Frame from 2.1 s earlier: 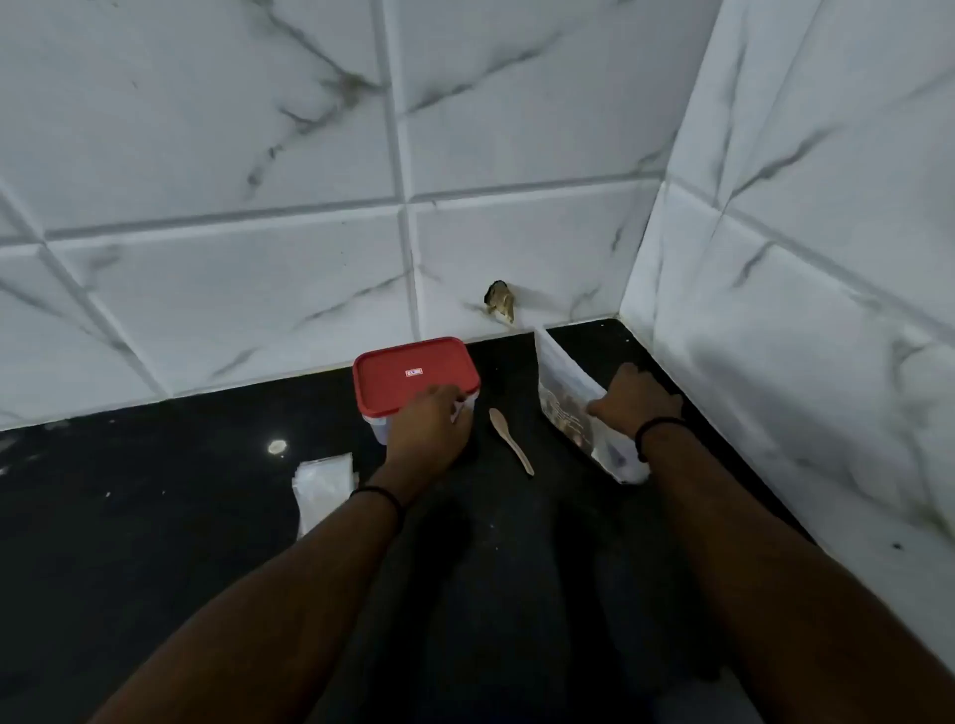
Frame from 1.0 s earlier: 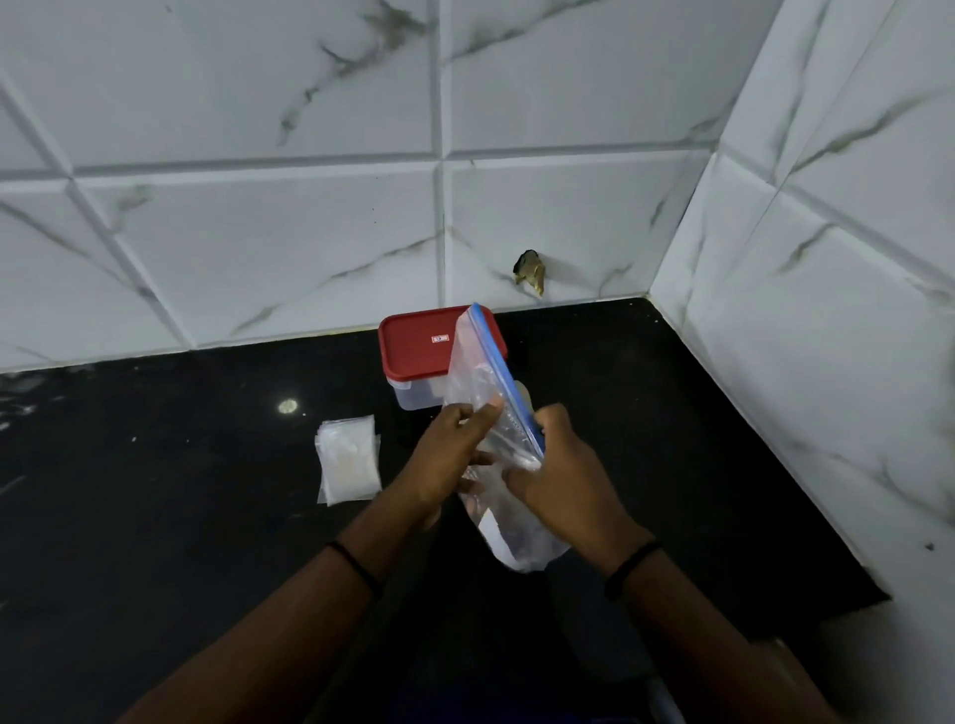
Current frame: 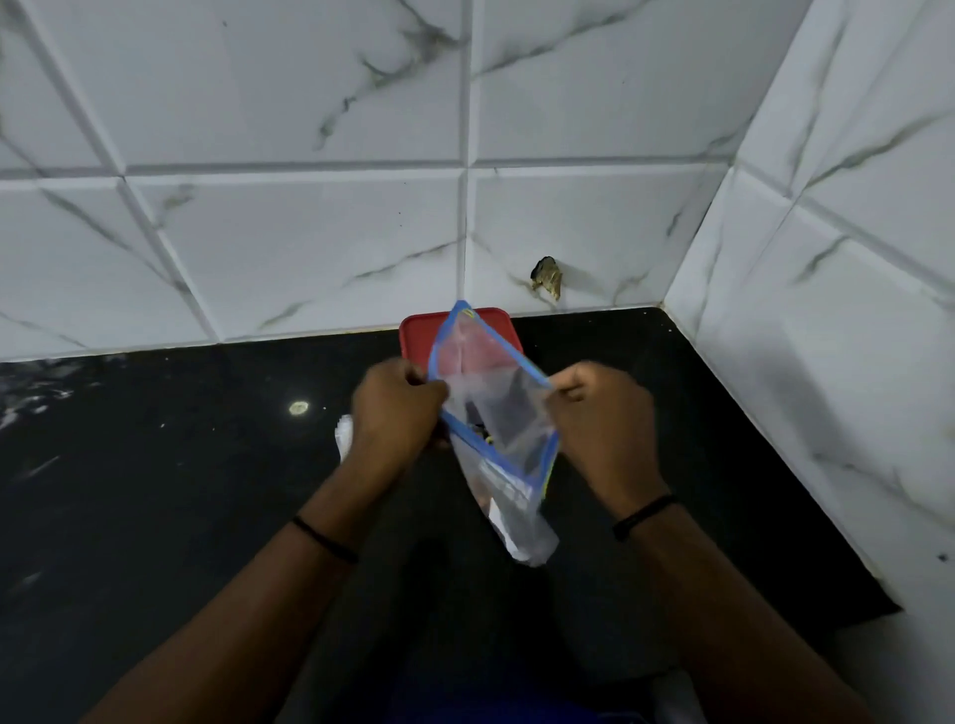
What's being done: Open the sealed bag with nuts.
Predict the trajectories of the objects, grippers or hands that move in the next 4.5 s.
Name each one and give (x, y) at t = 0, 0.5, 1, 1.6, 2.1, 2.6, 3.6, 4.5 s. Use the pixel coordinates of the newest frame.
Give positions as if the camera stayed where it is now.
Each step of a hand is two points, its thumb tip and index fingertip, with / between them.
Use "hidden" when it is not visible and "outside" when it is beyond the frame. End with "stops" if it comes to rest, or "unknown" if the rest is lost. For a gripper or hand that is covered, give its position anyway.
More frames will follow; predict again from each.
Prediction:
clear zip bag of nuts: (497, 436) (505, 438) (494, 434) (497, 416) (487, 422) (490, 440) (485, 420) (490, 413)
left hand: (435, 391)/(437, 398) (447, 362)/(414, 366) (410, 335)/(422, 335) (449, 374)/(435, 386) (415, 371)/(427, 359) (438, 385)/(448, 381) (463, 330)/(432, 345) (413, 390)/(429, 383)
right hand: (547, 394)/(544, 397) (556, 374)/(583, 348) (558, 322)/(549, 319) (533, 372)/(550, 379) (554, 383)/(546, 366) (582, 410)/(567, 415) (553, 360)/(560, 359) (576, 360)/(566, 348)

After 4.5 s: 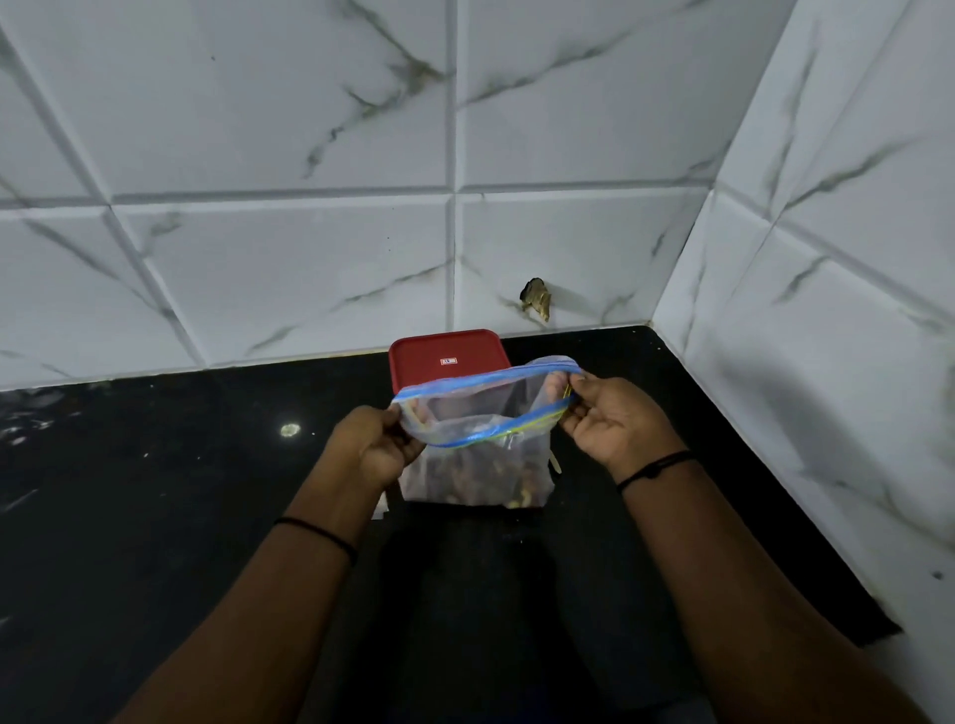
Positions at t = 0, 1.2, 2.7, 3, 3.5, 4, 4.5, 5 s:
clear zip bag of nuts: (480, 437) (483, 440) (511, 457) (489, 445) (498, 454) (495, 470) (491, 466) (485, 459)
left hand: (403, 415)/(419, 408) (416, 376)/(433, 380) (476, 447)/(470, 446) (449, 415)/(457, 403) (419, 388)/(440, 388) (476, 369)/(476, 393) (463, 405)/(419, 430) (441, 454)/(438, 455)
right hand: (566, 383)/(555, 371) (558, 364)/(567, 417) (514, 423)/(527, 423) (521, 396)/(508, 396) (587, 401)/(566, 405) (561, 428)/(568, 449) (517, 412)/(531, 431) (528, 409)/(532, 427)

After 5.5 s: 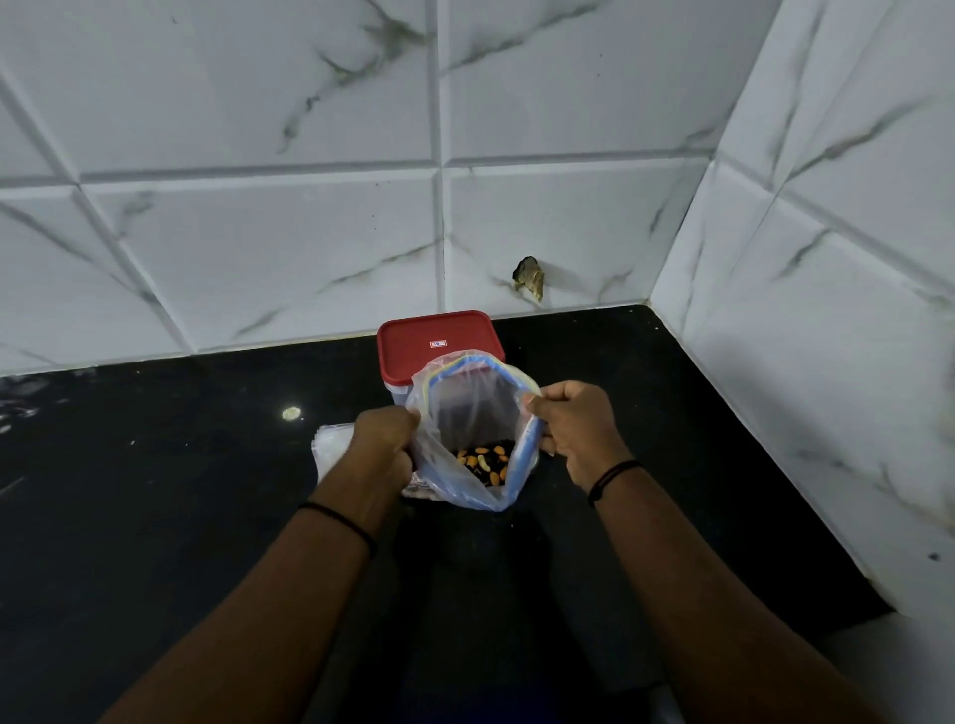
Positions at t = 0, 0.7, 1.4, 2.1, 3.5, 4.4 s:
clear zip bag of nuts: (473, 436) (471, 434) (474, 450) (483, 454) (509, 450) (505, 447)
left hand: (420, 420)/(416, 422) (421, 396)/(425, 406) (422, 368)/(432, 408) (465, 337)/(458, 372) (448, 401)/(468, 400) (433, 391)/(454, 392)
right hand: (523, 397)/(531, 400) (537, 410)/(531, 407) (565, 434)/(553, 461) (506, 408)/(511, 431) (580, 422)/(567, 433) (602, 427)/(590, 416)

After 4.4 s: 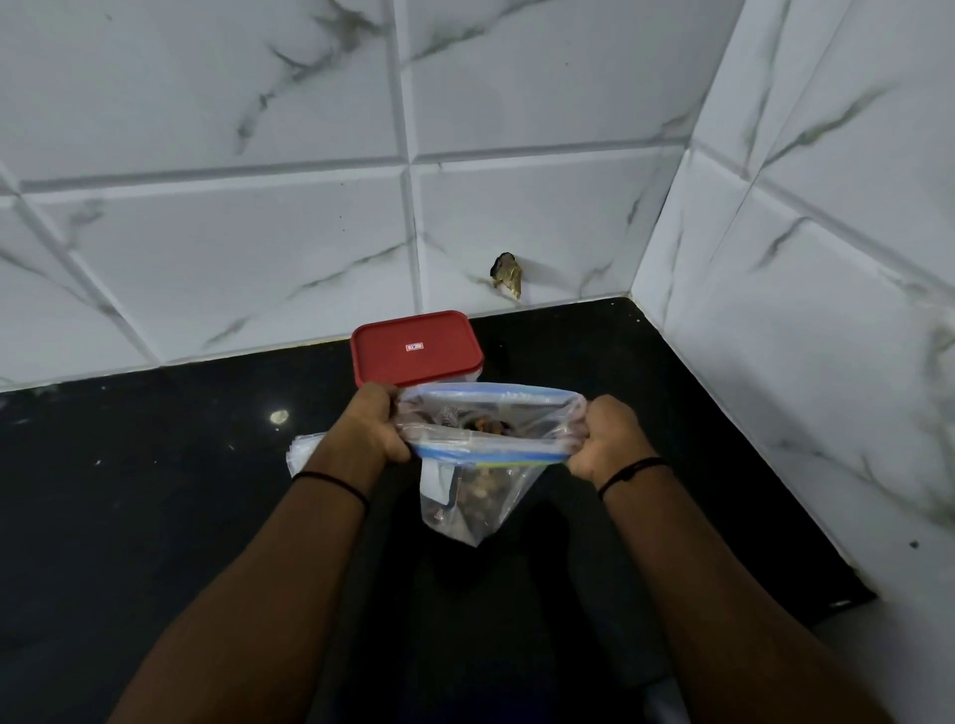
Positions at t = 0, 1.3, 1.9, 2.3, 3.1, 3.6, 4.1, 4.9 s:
clear zip bag of nuts: (483, 452) (475, 472) (465, 454) (467, 450) (477, 450) (467, 453) (480, 464) (507, 457)
left hand: (408, 398)/(430, 397) (441, 467)/(418, 504) (389, 450)/(390, 444) (379, 432)/(396, 419) (405, 432)/(410, 423) (393, 423)/(397, 427) (420, 416)/(424, 419) (454, 375)/(445, 397)
right hand: (581, 428)/(569, 418) (521, 406)/(521, 418) (535, 431)/(525, 420) (556, 430)/(525, 426) (551, 419)/(543, 416) (538, 406)/(530, 423) (548, 430)/(539, 449) (521, 411)/(527, 427)

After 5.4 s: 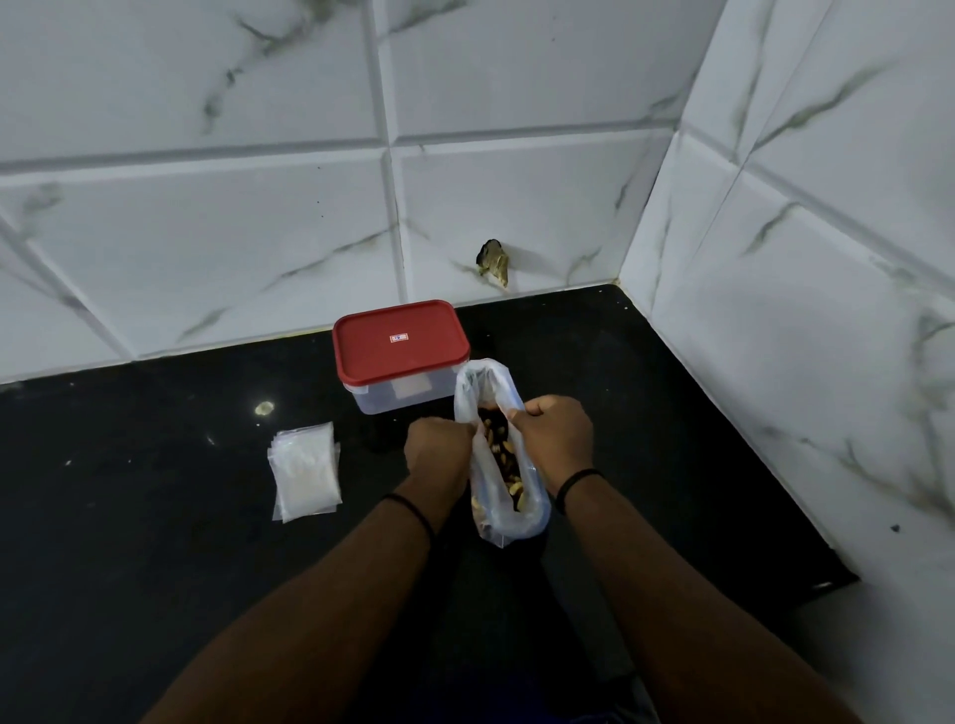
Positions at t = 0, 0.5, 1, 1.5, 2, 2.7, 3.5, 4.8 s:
clear zip bag of nuts: (500, 452) (499, 447) (489, 452) (488, 460) (481, 464) (490, 467) (461, 444) (470, 446)
left hand: (479, 428)/(470, 435) (455, 408)/(462, 417) (424, 418)/(421, 417) (443, 383)/(451, 396) (454, 445)/(429, 478) (471, 466)/(447, 472) (389, 412)/(394, 421) (412, 426)/(414, 427)
right hand: (511, 408)/(517, 425) (537, 399)/(529, 410) (553, 417)/(552, 431) (551, 449)/(540, 466) (514, 400)/(519, 413) (514, 425)/(515, 420) (515, 424)/(518, 427) (548, 418)/(545, 413)

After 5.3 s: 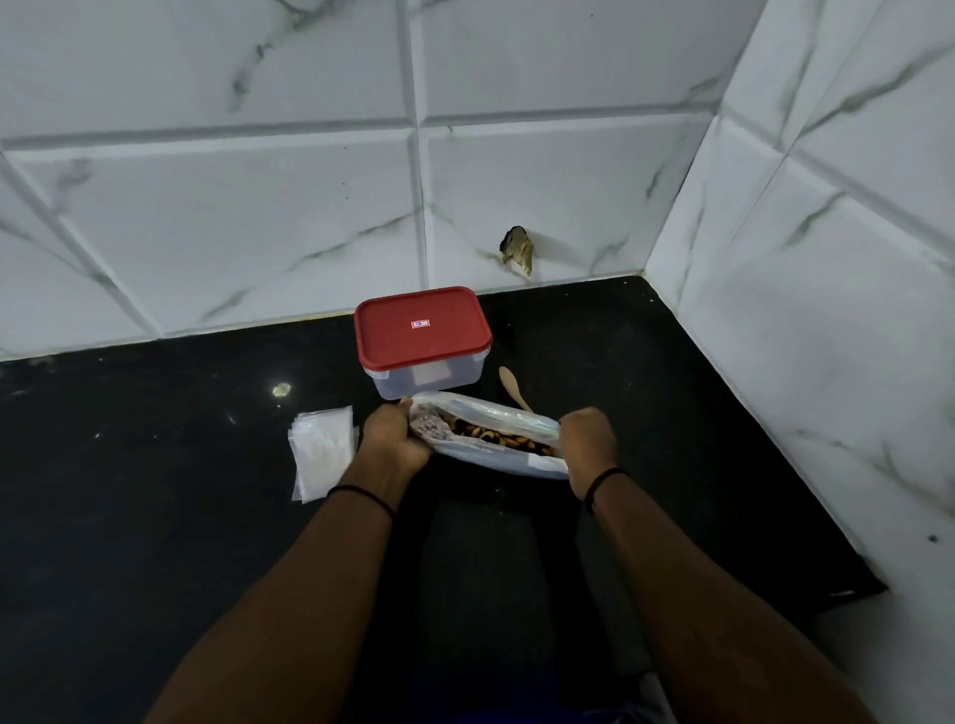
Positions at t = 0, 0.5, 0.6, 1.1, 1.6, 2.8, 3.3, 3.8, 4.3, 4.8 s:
clear zip bag of nuts: (488, 437) (488, 437) (489, 441) (496, 450) (520, 467) (539, 448) (534, 451) stops
small wooden spoon: (515, 391) (515, 391) (515, 391) (515, 391) (515, 391) (515, 391) (515, 391) (543, 378) (585, 385) (567, 449)
left hand: (412, 404)/(425, 396) (442, 400)/(440, 407) (434, 401)/(440, 412) (436, 394)/(442, 412) (489, 390)/(469, 375) (517, 427)/(491, 413) (505, 432)/(472, 422) (504, 430)/(482, 430) (497, 423)/(492, 424) (474, 404)/(469, 420)
right hand: (566, 424)/(563, 428) (532, 421)/(532, 415) (542, 412)/(542, 428) (563, 419)/(554, 439) (552, 433)/(560, 453) (556, 420)/(568, 429) (532, 390)/(545, 396) (534, 402)/(549, 408) (571, 379)/(568, 386) (552, 400)/(559, 409)

